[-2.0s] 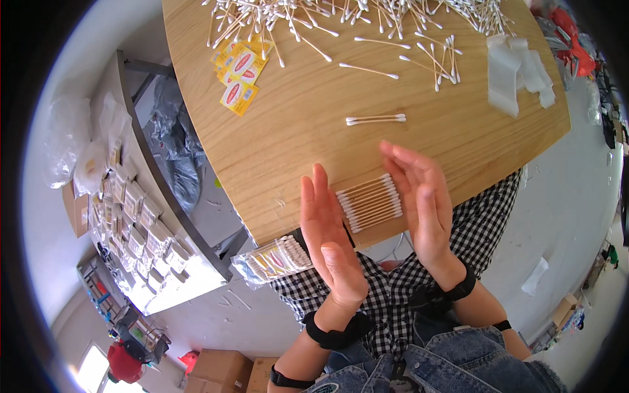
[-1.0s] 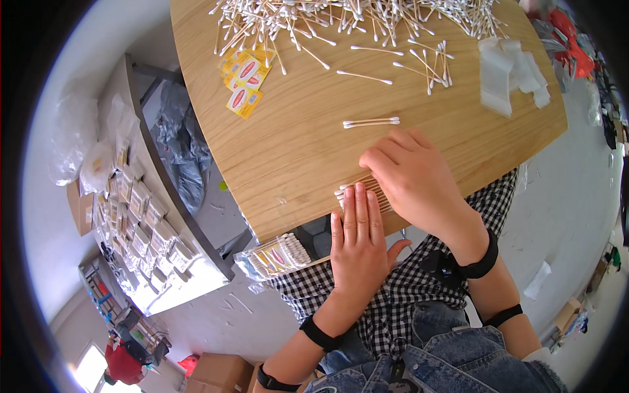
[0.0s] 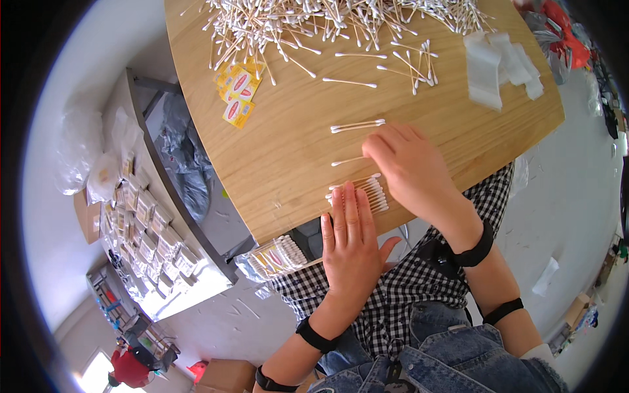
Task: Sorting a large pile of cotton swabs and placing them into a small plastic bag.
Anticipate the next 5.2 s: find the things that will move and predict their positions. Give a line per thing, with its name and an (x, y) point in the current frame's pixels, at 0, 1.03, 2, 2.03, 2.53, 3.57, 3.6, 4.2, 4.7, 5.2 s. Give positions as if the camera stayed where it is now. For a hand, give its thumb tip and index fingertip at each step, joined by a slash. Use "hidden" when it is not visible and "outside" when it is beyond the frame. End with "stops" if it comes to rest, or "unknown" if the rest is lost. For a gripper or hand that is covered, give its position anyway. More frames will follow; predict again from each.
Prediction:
single cotton swab: (354, 159) (406, 158) (441, 146) (441, 149) (430, 166) hidden hidden hidden hidden hidden
small bunch of cotton swabs: (358, 126) (358, 126) (358, 126) (358, 126) (358, 126) (346, 178) (349, 181) hidden hidden hidden
pair of cotton swabs: hidden (351, 179) (350, 183) (349, 184) (337, 176) hidden hidden hidden hidden hidden
left hand: (397, 239)/(357, 193) (374, 239)/(323, 191) (335, 195)/(322, 185) (340, 191)/(330, 188) (329, 185)/(325, 180) (330, 184)/(330, 178) (332, 188)/(331, 180) (308, 225)/(294, 174) (306, 224)/(298, 174) (284, 225)/(286, 182)
right hand: (381, 166)/(376, 155) (426, 163)/(425, 157) (439, 154)/(428, 153) (443, 153)/(434, 152) (432, 173)/(422, 171) (531, 176)/(533, 172) (534, 172)/(538, 166) (396, 183)/(370, 149) (342, 170)/(339, 131) (342, 173)/(325, 139)

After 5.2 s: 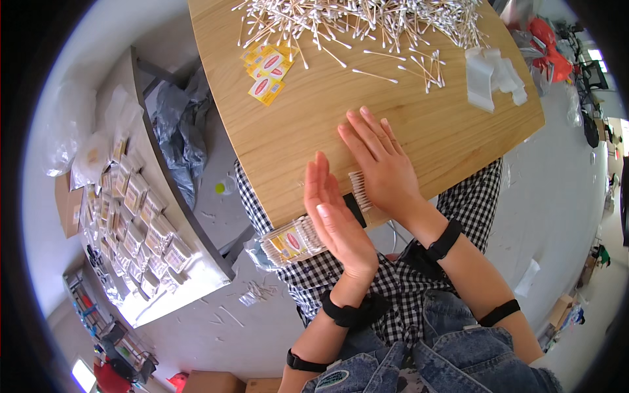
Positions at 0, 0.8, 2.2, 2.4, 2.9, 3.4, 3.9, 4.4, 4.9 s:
row of cotton swabs: (374, 188) (367, 190) (338, 214) (326, 224) hidden hidden hidden hidden hidden
small plastic bag of swabs with yellow label: (289, 243) (289, 243) (301, 234) (302, 235) (293, 236) (302, 236) (304, 235) (296, 240) (304, 235)
left hand: (313, 200)/(308, 162) (370, 239)/(369, 228) (262, 207)/(277, 214) (263, 207)/(277, 215) (263, 207)/(275, 219) (306, 258)/(286, 219) (266, 219)/(273, 235) (268, 217)/(276, 232) (312, 254)/(288, 219)
right hand: (358, 160)/(345, 125) (358, 165)/(338, 130) (322, 193)/(302, 162) (314, 202)/(293, 171) (287, 211)/(275, 175) (336, 204)/(315, 171) (328, 207)/(309, 173) (306, 216)/(289, 181) (338, 216)/(319, 177)

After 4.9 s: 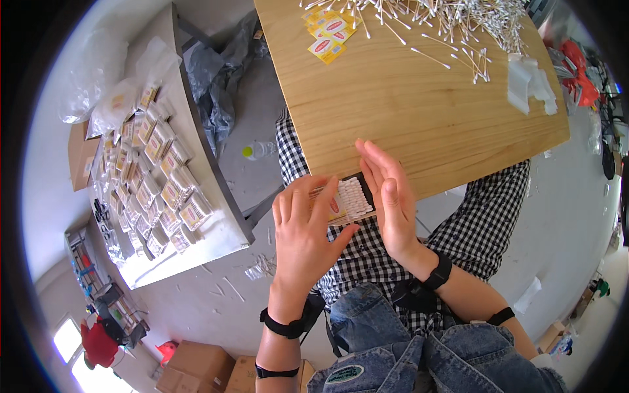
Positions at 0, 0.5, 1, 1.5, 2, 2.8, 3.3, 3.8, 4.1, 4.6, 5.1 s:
small plastic bag of swabs with yellow label: (342, 201) (330, 204) (304, 212) (408, 196) (453, 162) (449, 160) (455, 163) (446, 157) (451, 151) (449, 158) (442, 166)
left hand: (347, 223)/(332, 180) (340, 219)/(332, 181) (312, 215)/(293, 196) (411, 206)/(404, 184) (447, 157)/(448, 150) (435, 151)/(439, 145) (440, 156)/(448, 149) (433, 166)/(439, 149) (436, 159)/(445, 150) (436, 165)/(441, 158) (431, 169)/(431, 162)
right hand: (390, 179)/(370, 142) (343, 200)/(331, 153) (377, 181)/(361, 149) (443, 189)/(397, 169) (464, 154)/(440, 138) (460, 148)/(434, 140) (486, 136)/(433, 145) (453, 164)/(440, 140) (463, 159)/(461, 151) (465, 160)/(466, 157) (455, 168)/(450, 164)

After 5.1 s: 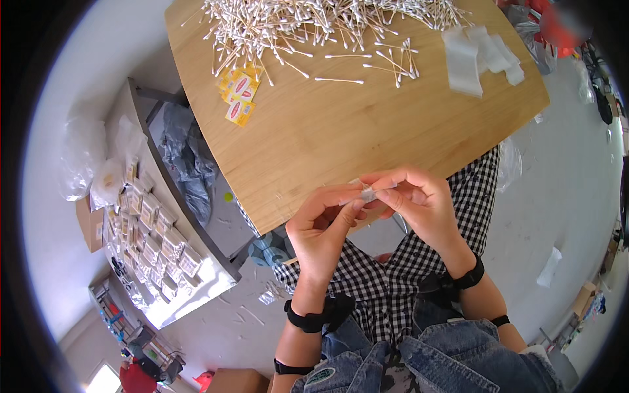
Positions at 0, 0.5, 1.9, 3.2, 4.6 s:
small plastic bag of swabs with yellow label: (368, 195) (363, 197) (378, 190) (403, 292) (402, 280)
left hand: (356, 200)/(355, 193) (355, 205)/(348, 194) (364, 194)/(363, 183) (411, 328)/(373, 271) (392, 296)/(380, 264)
right hand: (382, 193)/(377, 190) (374, 195)/(369, 187) (393, 187)/(389, 182) (431, 239)/(422, 250) (436, 255)/(438, 251)

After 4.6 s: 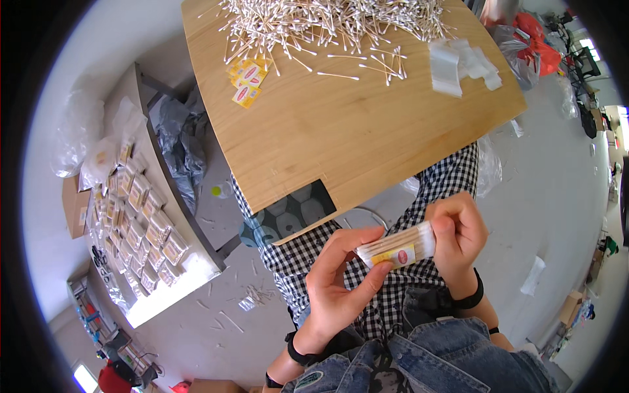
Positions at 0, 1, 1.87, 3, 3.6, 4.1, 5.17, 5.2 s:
small plastic bag of swabs with yellow label: (397, 247) (390, 225) (391, 226) (391, 229) (379, 208) (356, 176) (358, 170) (358, 170)
left hand: (386, 267)/(374, 230) (381, 250)/(364, 212) (382, 248)/(340, 207) (375, 243)/(369, 215) (368, 221)/(367, 198) (341, 187)/(341, 164) (346, 183)/(338, 163) (347, 184)/(337, 164)
right hand: (428, 217)/(429, 218) (427, 215)/(426, 205) (429, 218)/(428, 208) (406, 243)/(411, 229) (395, 207)/(387, 190) (370, 173)/(361, 163) stops

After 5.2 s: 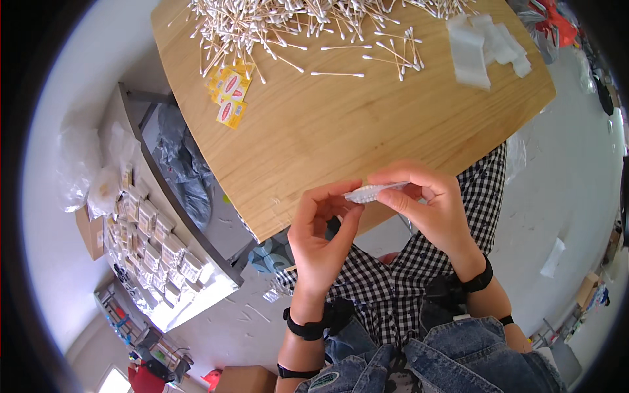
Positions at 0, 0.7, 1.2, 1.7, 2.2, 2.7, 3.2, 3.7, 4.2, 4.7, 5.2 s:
small plastic bag of swabs with yellow label: (370, 194) (388, 252) (401, 281) (410, 278) (418, 264) (403, 274) (398, 287) (402, 295) (405, 288) (394, 287) (403, 295)
left hand: (357, 209)/(345, 187) (372, 240)/(359, 223) (354, 287)/(349, 281) (335, 290)/(329, 287) (370, 295)/(360, 284) (365, 291)/(351, 281) (385, 300)/(389, 293) (382, 309)/(362, 299) (419, 303)/(406, 266) (406, 301)/(398, 271) (419, 314)/(426, 290)
right hand: (382, 196)/(373, 183) (382, 232)/(391, 225) (426, 246)/(429, 243) (441, 230)/(440, 236) (427, 209)/(416, 222) (435, 223)/(428, 230) (425, 278)/(437, 270) (440, 274)/(444, 263) (446, 279)/(452, 264) (431, 269)/(432, 260) (402, 289)/(400, 279)

